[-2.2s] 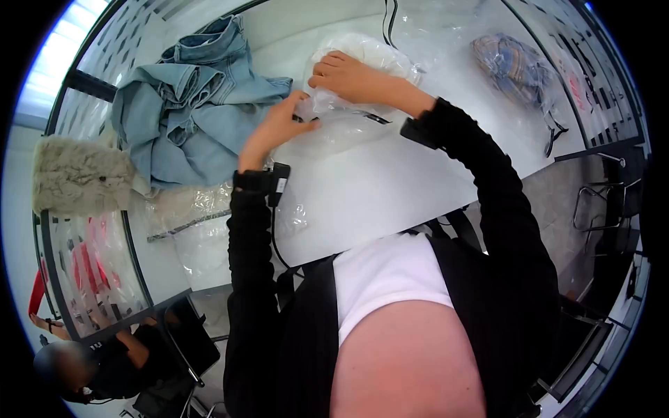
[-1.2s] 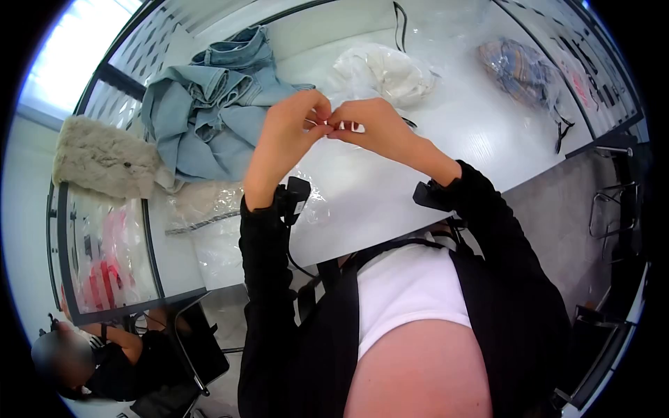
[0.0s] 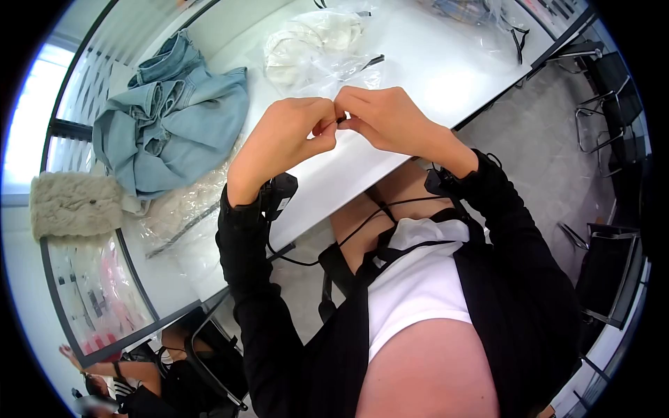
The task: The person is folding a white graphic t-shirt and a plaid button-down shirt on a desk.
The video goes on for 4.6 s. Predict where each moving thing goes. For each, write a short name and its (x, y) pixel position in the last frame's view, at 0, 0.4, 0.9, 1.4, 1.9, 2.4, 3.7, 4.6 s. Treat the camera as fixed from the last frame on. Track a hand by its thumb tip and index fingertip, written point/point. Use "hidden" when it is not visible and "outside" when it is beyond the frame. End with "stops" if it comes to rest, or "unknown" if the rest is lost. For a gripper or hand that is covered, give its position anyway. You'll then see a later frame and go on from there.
white graphic t-shirt: (311, 47) (311, 47) (311, 47) (311, 47) (311, 47) (311, 67) (265, 109) (342, 114)
clear plastic bag with black zipper: (322, 71) (308, 66) (302, 70) (303, 64) (310, 68) (236, 134) hidden hidden
clear plastic bag with black zipper: (350, 4) (350, 4) (350, 4) (350, 4) (350, 4) (350, 4) (350, 4) outside
left hand: (327, 132)/(321, 127) (290, 118)/(281, 114) (305, 119)/(289, 119) (259, 117)/(242, 119) (273, 146)/(265, 120) (209, 217)/(213, 208) (296, 220)/(296, 201) (300, 132)/(302, 121)
right hand: (347, 125)/(346, 117) (328, 97)/(329, 87) (330, 105)/(327, 97) (414, 38)/(415, 32) (421, 37)/(422, 34) (317, 47)/(325, 39) outside outside

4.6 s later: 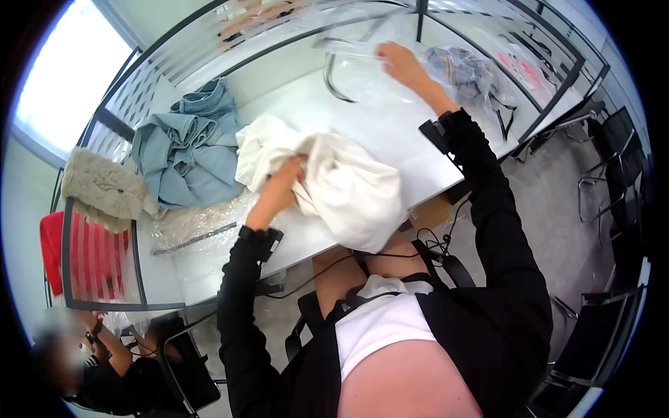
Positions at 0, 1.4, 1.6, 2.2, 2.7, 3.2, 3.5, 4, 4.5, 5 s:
white graphic t-shirt: (329, 180) (315, 182) (315, 182) (336, 157) (325, 138) (328, 147) (343, 142) (363, 143) (366, 161) (353, 146)
clear plastic bag with black zipper: (368, 68) (217, 127) (25, 254) hidden hidden hidden hidden hidden hidden hidden
left hand: (297, 189)/(299, 180) (219, 135)/(201, 104) (64, 175)/(62, 159) (257, 156)/(251, 148) (291, 226)/(295, 211) (277, 198)/(279, 173) (311, 193)/(314, 182) (352, 216)/(358, 205) (373, 226)/(354, 197) (328, 198)/(324, 189)
right hand: (386, 64)/(376, 54) (329, 136)/(302, 106) (348, 138)/(335, 129) (381, 140)/(372, 135) (397, 149)/(391, 141) (343, 176)/(341, 172) (320, 168)/(315, 163) (328, 199)/(316, 195) (338, 113)/(338, 109) (339, 174)/(339, 174)

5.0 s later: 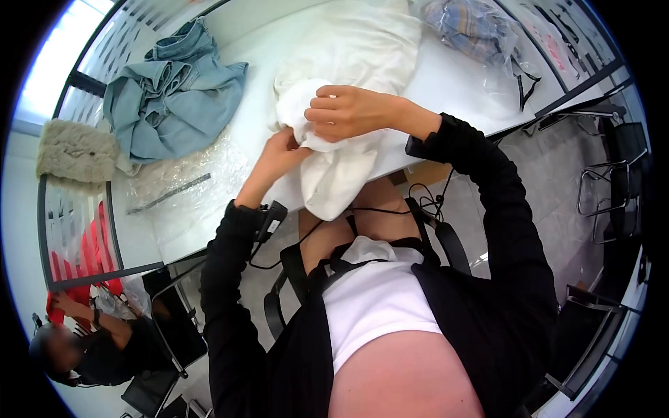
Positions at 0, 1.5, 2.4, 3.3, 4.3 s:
white graphic t-shirt: (345, 89) (326, 116) (314, 89) hidden (300, 105)
left hand: (312, 148)/(308, 137) (287, 159)/(292, 133) (262, 160)/(264, 123) unknown
right hand: (324, 121)/(323, 121) (335, 144)/(328, 119) (340, 48)/(328, 33) unknown

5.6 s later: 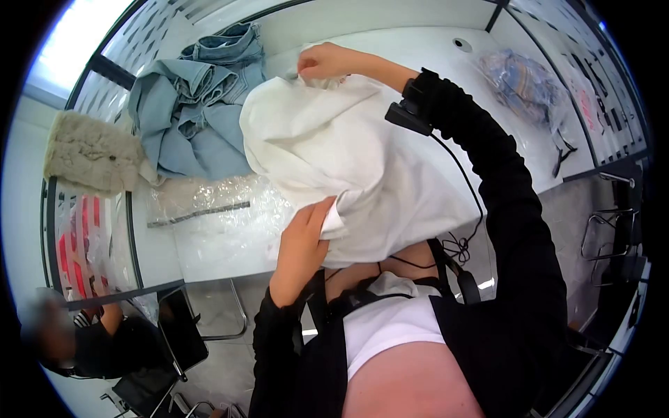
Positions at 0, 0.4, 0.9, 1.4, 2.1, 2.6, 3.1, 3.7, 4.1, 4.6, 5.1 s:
white graphic t-shirt: (345, 162) (334, 144) (348, 133) (364, 176) (376, 170) (386, 166) (386, 162) (381, 156) (351, 129) (353, 126) (360, 114)
left hand: (319, 234)/(331, 197) (328, 209)/(336, 180) (300, 192)/(315, 170) (268, 253)/(260, 219) unknown
right hand: (304, 75)/(304, 74) (278, 94)/(278, 88) (308, 65)/(286, 62) (459, 134)/(440, 105) unknown

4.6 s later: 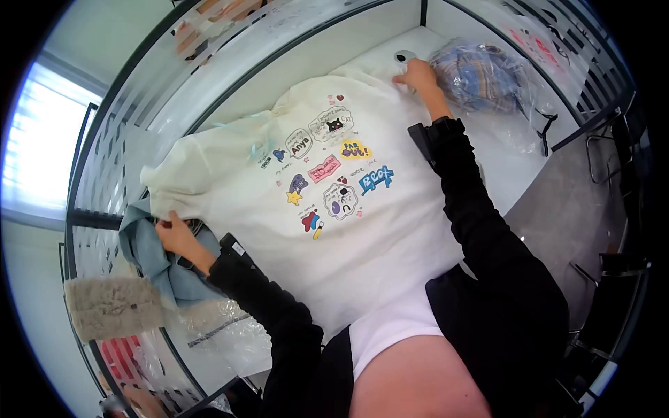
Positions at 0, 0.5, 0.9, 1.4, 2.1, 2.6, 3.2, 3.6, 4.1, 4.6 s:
white graphic t-shirt: (332, 199) (333, 197) (332, 199) (334, 198) (336, 203) (335, 205) (334, 207) (339, 207) (340, 207) (346, 210)
left hand: (170, 209)/(165, 217) (160, 218)/(161, 217) (176, 218)/(160, 203) (164, 211)/(162, 209) (194, 223)/(178, 193) (159, 234)/(145, 216) (159, 225)/(132, 208) (160, 220)/(136, 201) (167, 208)/(140, 187) (298, 186)/(286, 141)
right hand: (392, 80)/(409, 73) (427, 36)/(427, 35) (415, 56)/(421, 45) (408, 79)/(422, 67) (415, 78)/(400, 61) (416, 52)/(416, 24) (412, 48)/(393, 21) (366, 94)/(335, 86) (348, 141)/(322, 134) (349, 148)/(329, 142)

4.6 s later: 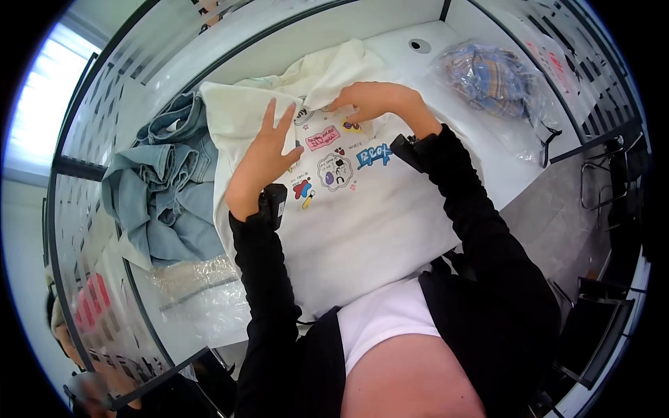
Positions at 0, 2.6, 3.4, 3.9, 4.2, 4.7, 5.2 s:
white graphic t-shirt: (340, 183) hidden (356, 207) (351, 193) (352, 198) (414, 186) (397, 192)

